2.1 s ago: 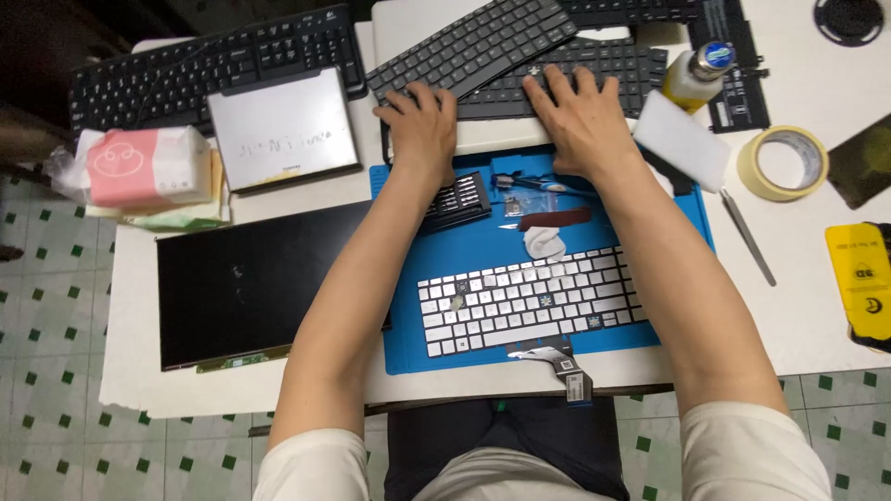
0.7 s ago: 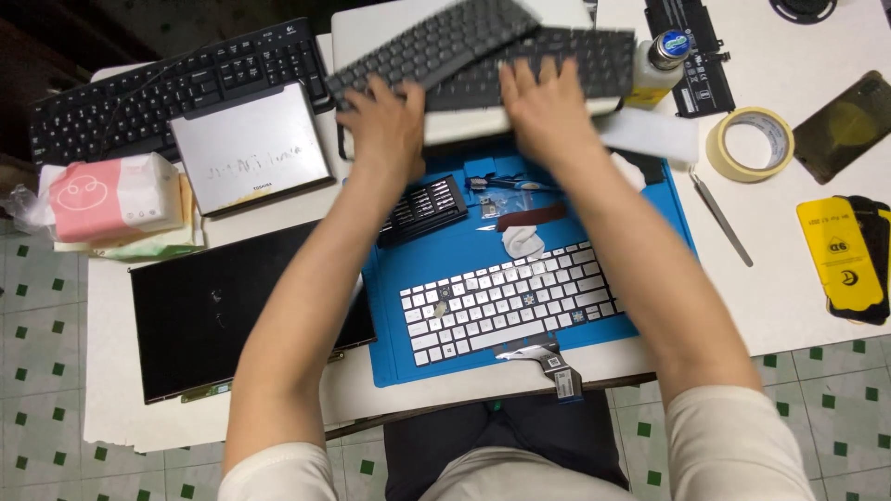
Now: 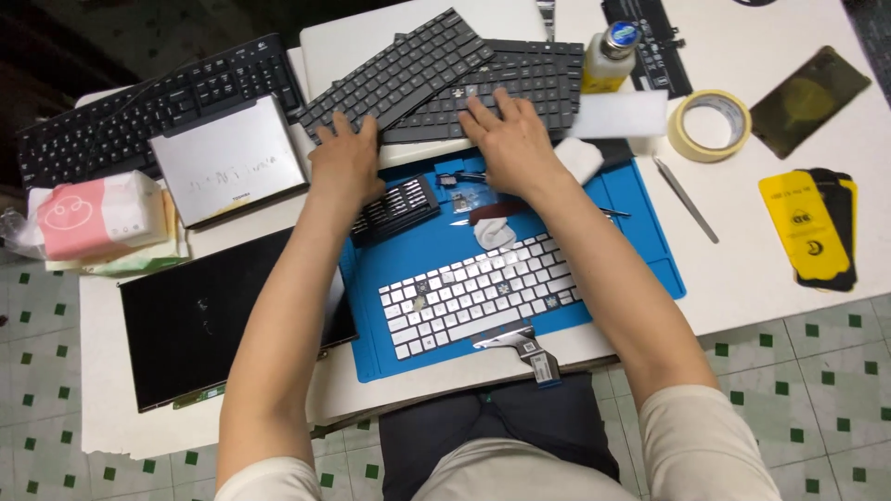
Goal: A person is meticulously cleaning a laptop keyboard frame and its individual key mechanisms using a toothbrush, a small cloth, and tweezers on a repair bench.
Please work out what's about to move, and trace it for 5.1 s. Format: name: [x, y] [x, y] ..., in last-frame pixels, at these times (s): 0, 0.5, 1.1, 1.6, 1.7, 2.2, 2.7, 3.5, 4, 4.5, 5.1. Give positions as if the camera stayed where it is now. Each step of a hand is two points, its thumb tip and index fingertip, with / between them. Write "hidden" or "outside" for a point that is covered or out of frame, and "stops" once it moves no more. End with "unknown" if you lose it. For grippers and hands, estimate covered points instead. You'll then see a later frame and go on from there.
dark gray laptop keyboard: [395, 77] [347, 155] stops
dark laptop keyboard with numpad: [480, 92] [484, 124] stops
white closed laptop: [359, 42] [505, 183] [505, 183] hidden hidden hidden hidden hidden hidden hidden hidden
silver metal tweezers: [686, 199] [686, 196] [700, 183] [551, 235] [527, 245] [460, 280] [450, 280] [524, 224] [497, 234] [453, 283] [462, 297]
left hand: [373, 184]/[367, 128] [384, 202]/[383, 155] [391, 378]/[401, 380] outside [412, 434]/[440, 412] [412, 282]/[430, 275] [391, 260]/[407, 262] [445, 279]/[435, 297] [440, 288]/[439, 287] [416, 265]/[426, 267] [438, 273]/[433, 269]
right hand: [491, 163]/[460, 110] [691, 219]/[703, 211] [709, 199]/[714, 201] [573, 238]/[565, 234] [538, 246]/[534, 244] [465, 275]/[448, 266] [456, 280]/[442, 271] [510, 211]/[506, 205] [490, 222]/[483, 220] [455, 267]/[444, 261] [456, 278]/[455, 281]

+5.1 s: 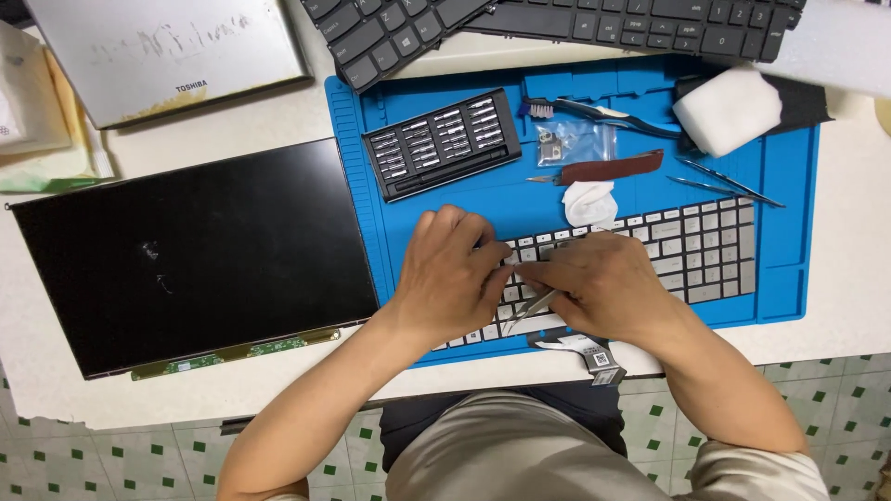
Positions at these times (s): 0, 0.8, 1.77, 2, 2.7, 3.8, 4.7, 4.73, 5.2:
silver metal tweezers: [536, 305] [527, 316] [529, 302] [555, 301] [673, 245] hidden [713, 266] stops
small silver keycap: [511, 259] [492, 258] hidden hidden hidden hidden hidden hidden hidden
left hand: [506, 264]/[500, 257] [474, 263]/[488, 264] [479, 270]/[480, 257] [477, 274]/[481, 265] [480, 279]/[501, 252] [442, 259]/[482, 224] [470, 292]/[504, 263] [469, 291]/[503, 262] [455, 284]/[493, 255]
right hand: [531, 277]/[525, 273] [528, 281]/[518, 270] [521, 283]/[525, 273] [552, 285]/[530, 266] [706, 280]/[708, 251] outside/[648, 471] [745, 483]/[742, 436] [743, 481]/[740, 435] [693, 467]/[693, 428]

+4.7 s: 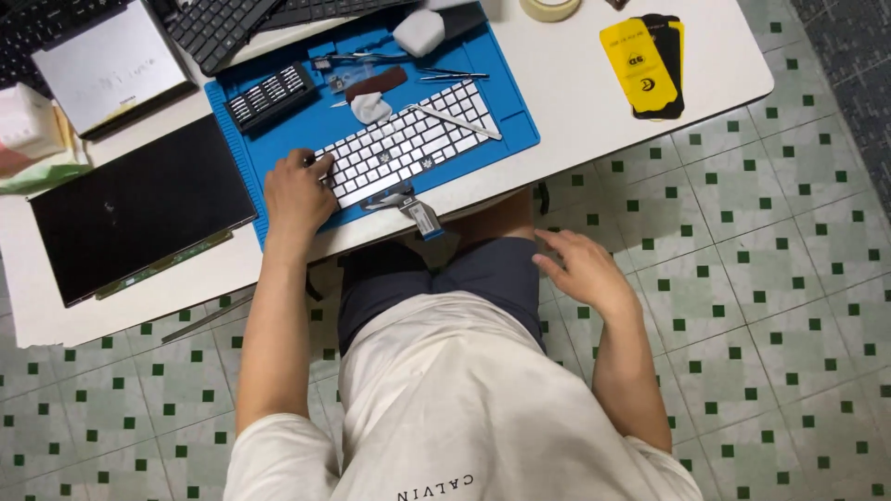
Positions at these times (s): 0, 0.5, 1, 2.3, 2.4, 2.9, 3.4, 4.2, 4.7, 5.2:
left hand: [315, 182]/[332, 159] [312, 187]/[329, 160] [307, 184]/[328, 156] [294, 193]/[320, 165] [289, 190]/[314, 162] [280, 191]/[302, 167] [285, 215]/[317, 202] [220, 240]/[237, 234] [213, 251]/[232, 248] [333, 218]/[367, 163]
right hand: [536, 255]/[536, 233] [526, 279]/[527, 259] [522, 290]/[522, 263] [497, 251]/[494, 229] [495, 247]/[493, 225] [495, 230]/[499, 214] [505, 238]/[504, 220] [512, 151]/[516, 153] [588, 190]/[594, 191] [688, 191]/[674, 171]

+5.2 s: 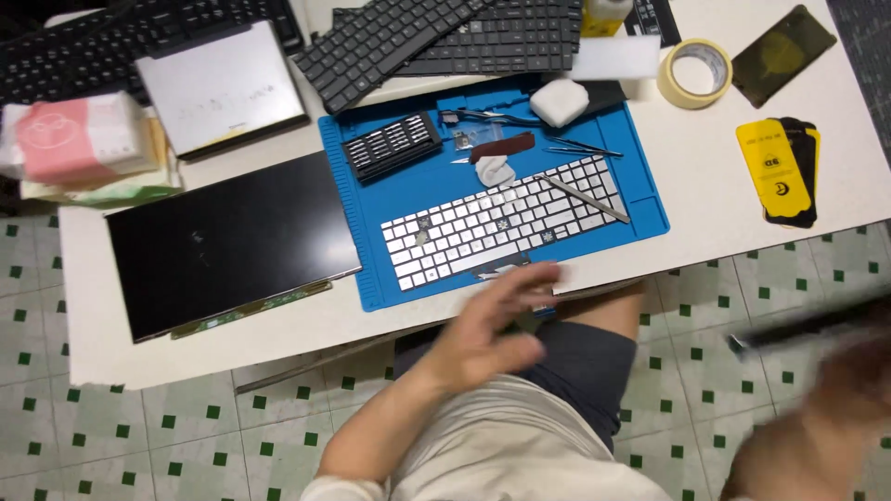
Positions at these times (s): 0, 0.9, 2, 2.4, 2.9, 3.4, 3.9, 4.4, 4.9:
black laptop keyboard: [821, 323] outside [403, 20] stops
silver metal tweezers: [588, 199] [588, 199] [565, 177] [570, 190] [535, 204] [552, 199] [606, 176] [590, 174] [553, 149]
left hand: [537, 345]/[556, 269] outside [319, 152]/[306, 136] [364, 233]/[364, 224] [407, 247]/[422, 219] [445, 237]/[432, 207] [424, 219]/[424, 205] [407, 226]/[423, 222] [408, 229]/[419, 216]
right hand: [890, 342]/[885, 321] outside [570, 165]/[568, 145] [584, 194]/[585, 190] [553, 207]/[550, 201] [574, 205]/[575, 197] [630, 191]/[625, 181] [616, 187]/[611, 181] [565, 181]/[562, 172]

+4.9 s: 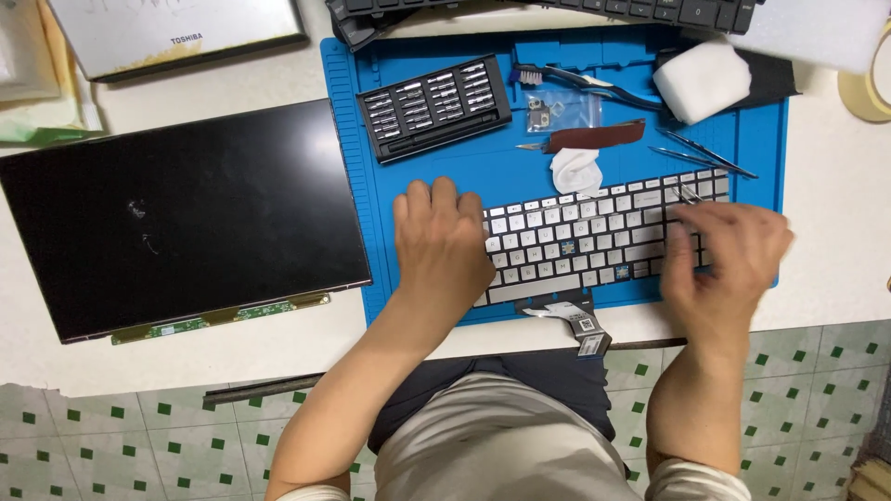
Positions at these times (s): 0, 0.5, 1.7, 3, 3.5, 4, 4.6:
silver metal tweezers: [696, 199] [764, 240] [764, 240] [764, 240] hidden hidden hidden
blue and white toothbrush: [588, 84] [588, 84] [588, 84] [589, 167] [570, 196] [568, 190] [569, 189]
small silver keycap: hidden [484, 226] [525, 229] [482, 185] [498, 189] stops
left hand: [441, 243]/[461, 236] [469, 240]/[467, 224] [536, 237]/[523, 216] [475, 191]/[488, 172] [491, 196]/[507, 179] stops
right hand: [679, 226]/[678, 210] [589, 225]/[579, 219] [546, 221]/[529, 243] [626, 176]/[628, 152] [614, 178]/[611, 170] [628, 159]/[612, 158] [631, 162]/[622, 173]

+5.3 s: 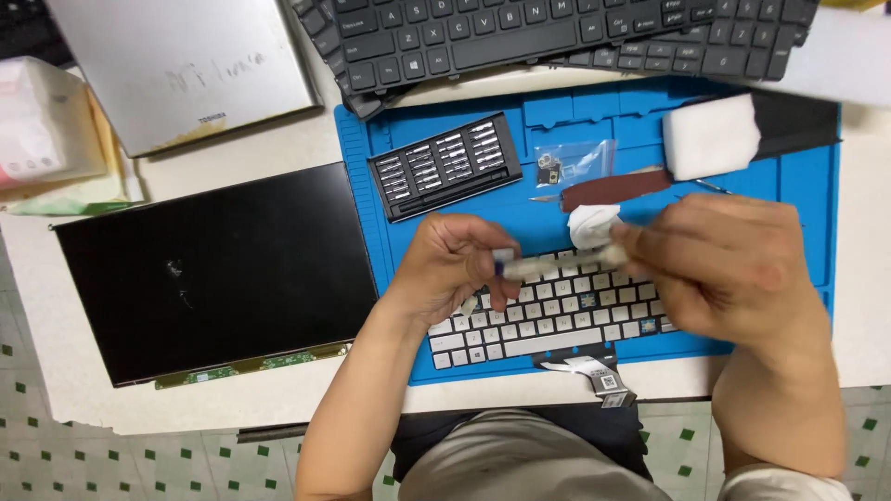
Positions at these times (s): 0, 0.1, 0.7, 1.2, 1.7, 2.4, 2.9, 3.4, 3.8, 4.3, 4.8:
blue and white toothbrush: [576, 260] [574, 262] [573, 251] [572, 244] [598, 217] [586, 225] [575, 209] [567, 226] [567, 228] [571, 241] [581, 228]
small silver keycap: [503, 257] [505, 256] [502, 254] [499, 252] [505, 237] [503, 218] [501, 219] [497, 219] [500, 235] [502, 233] [505, 241]
left hand: [489, 264]/[510, 250] [490, 260]/[512, 249] [490, 262]/[514, 248] [490, 260]/[510, 247] [502, 241]/[508, 237] [493, 229]/[498, 208] [490, 226]/[496, 208] [489, 226]/[500, 205] [490, 245]/[510, 212] [499, 242]/[512, 216] [497, 247]/[513, 224]
right hand: [642, 236]/[623, 244] [651, 239]/[620, 247] [629, 223]/[617, 233] [634, 221]/[628, 235] [642, 209]/[639, 206] [630, 209]/[645, 231] [633, 188]/[638, 205] [612, 215]/[607, 218] [605, 227]/[609, 221] [611, 240]/[608, 229] [621, 220]/[617, 219]

